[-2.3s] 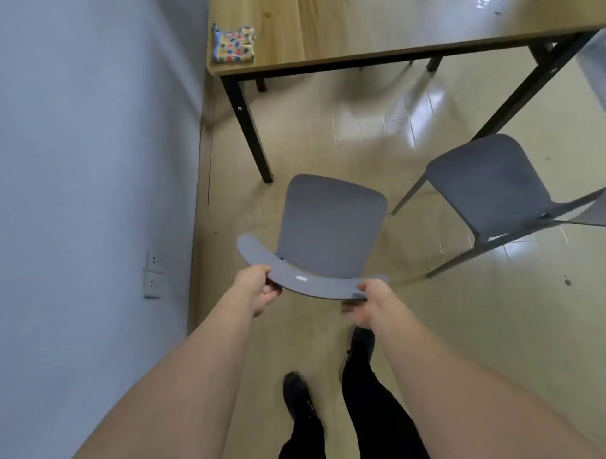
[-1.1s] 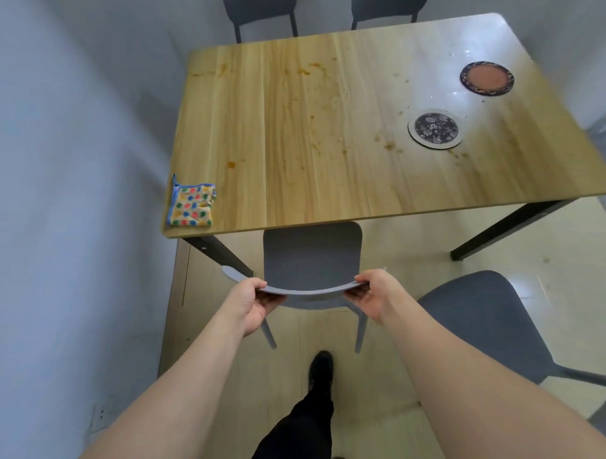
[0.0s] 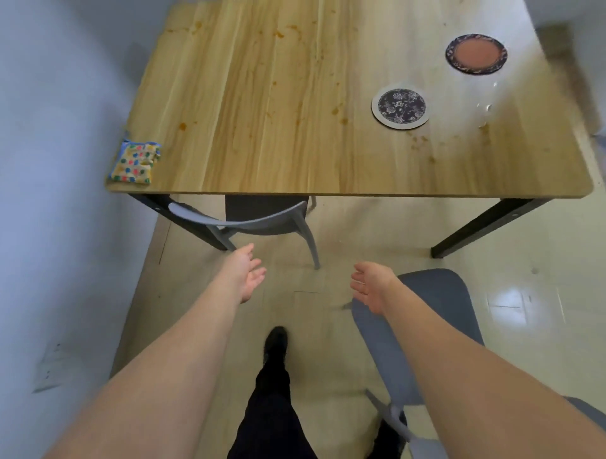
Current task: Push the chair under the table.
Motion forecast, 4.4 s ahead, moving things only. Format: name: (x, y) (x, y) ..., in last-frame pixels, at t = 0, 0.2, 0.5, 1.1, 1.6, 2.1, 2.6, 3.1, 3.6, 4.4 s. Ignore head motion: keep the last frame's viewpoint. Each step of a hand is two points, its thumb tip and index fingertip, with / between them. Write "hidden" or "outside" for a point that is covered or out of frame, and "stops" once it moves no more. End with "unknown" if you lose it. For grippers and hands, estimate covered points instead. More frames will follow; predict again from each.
gray plastic chair: (440, 308) (440, 308) (440, 308) (424, 357) (422, 321) (417, 255) (425, 231) (428, 230) (450, 210) (450, 210)
left hand: (255, 248)/(253, 255) (312, 296)/(304, 297) (390, 396)/(389, 390) outside (476, 395)/(485, 399) (422, 240)/(410, 238) (410, 206)/(394, 202) (402, 226)/(383, 217) (486, 155)/(451, 145) outside/(600, 14)
right hand: (356, 269)/(354, 275) (407, 315)/(403, 316) (512, 403)/(506, 405) outside (580, 359)/(566, 363) (523, 224)/(514, 229) (512, 200)/(509, 201) (492, 221)/(486, 217) (569, 182)/(556, 188) outside

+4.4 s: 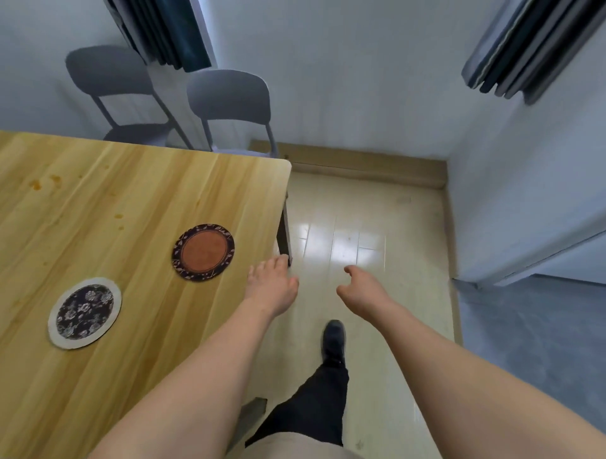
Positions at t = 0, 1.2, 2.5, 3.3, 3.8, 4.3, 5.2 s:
gray plastic chair: (232, 106) (232, 106) (221, 117) (218, 143) (213, 155) stops
gray plastic chair: (118, 90) (118, 90) (118, 90) (118, 90) (118, 90) (118, 90) (105, 100)
left hand: (294, 274)/(284, 253) (283, 76)/(283, 78) (252, 98)/(247, 98) (242, 131)/(237, 146) (217, 138)/(222, 148) (110, 88)/(122, 100) (101, 66)/(100, 62)
right hand: (346, 285)/(347, 263) (306, 50)/(301, 54) (222, 87)/(219, 90) (211, 121)/(207, 129) (173, 119)/(178, 128) (101, 66)/(105, 75) (81, 51)/(92, 59)

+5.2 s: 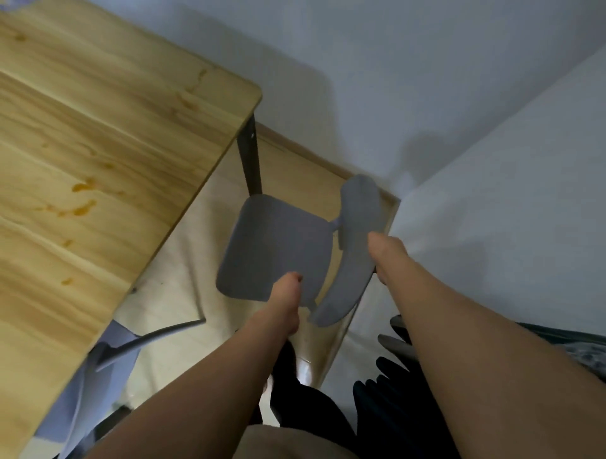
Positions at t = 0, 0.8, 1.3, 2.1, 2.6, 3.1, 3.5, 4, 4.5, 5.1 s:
gray plastic chair: (308, 251) (251, 236) (237, 233) (240, 253) (239, 261) (242, 261) (250, 245) (253, 225) (251, 227) (254, 219)
left hand: (301, 279)/(303, 281) (228, 256)/(232, 251) (199, 264)/(191, 259) (167, 285)/(172, 283) unknown
right hand: (364, 240)/(363, 250) (249, 204)/(249, 208) (236, 219)/(234, 216) (221, 213)/(226, 219) (229, 188)/(230, 192) (241, 177)/(240, 177) (250, 160)/(245, 158) (259, 144)/(255, 135) (256, 141)/(254, 133) (236, 138)/(244, 153)

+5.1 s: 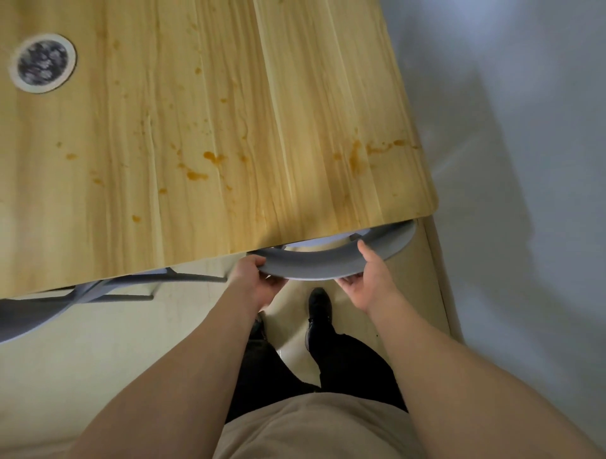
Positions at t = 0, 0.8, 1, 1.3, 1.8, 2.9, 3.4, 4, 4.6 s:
gray plastic chair: (47, 308) (47, 308) (47, 308) (47, 308) (35, 319) outside outside outside outside
gray plastic chair: (327, 259) (390, 231) stops
left hand: (267, 269)/(272, 260) outside/(23, 341) outside outside outside outside outside outside outside
right hand: (352, 242)/(348, 253) (96, 320)/(114, 321) (62, 319)/(87, 318) (25, 319)/(54, 315) (21, 324)/(33, 310) unknown

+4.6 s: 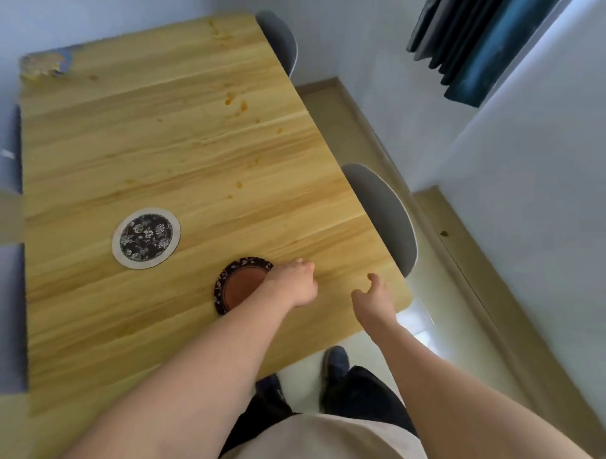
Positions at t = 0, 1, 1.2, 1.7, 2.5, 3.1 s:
gray plastic chair: (11, 317) (11, 317) (11, 317) (11, 317) outside outside
left hand: (311, 277)/(308, 268) (116, 322)/(128, 302) (87, 329)/(103, 309) outside outside outside/(6, 326)
right hand: (361, 295)/(371, 274) (175, 352)/(204, 324) (135, 363)/(169, 334) (26, 370)/(33, 368) outside/(5, 357) outside

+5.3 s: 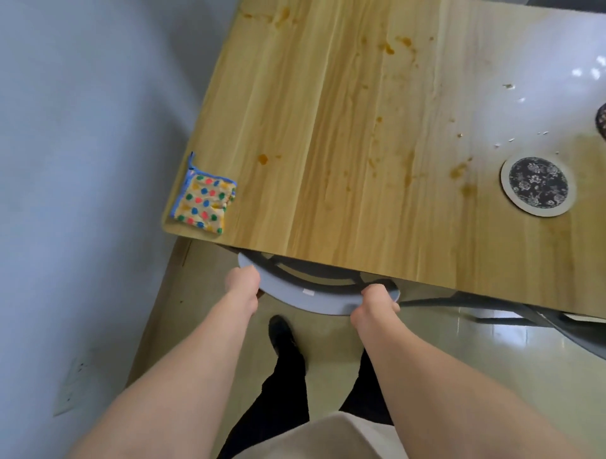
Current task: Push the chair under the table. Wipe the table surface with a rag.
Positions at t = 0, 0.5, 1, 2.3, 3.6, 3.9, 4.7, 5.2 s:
colorful polka-dot rag: (204, 202) (204, 202) (204, 202) (208, 198) (212, 163) (226, 117) (245, 127) (223, 154)

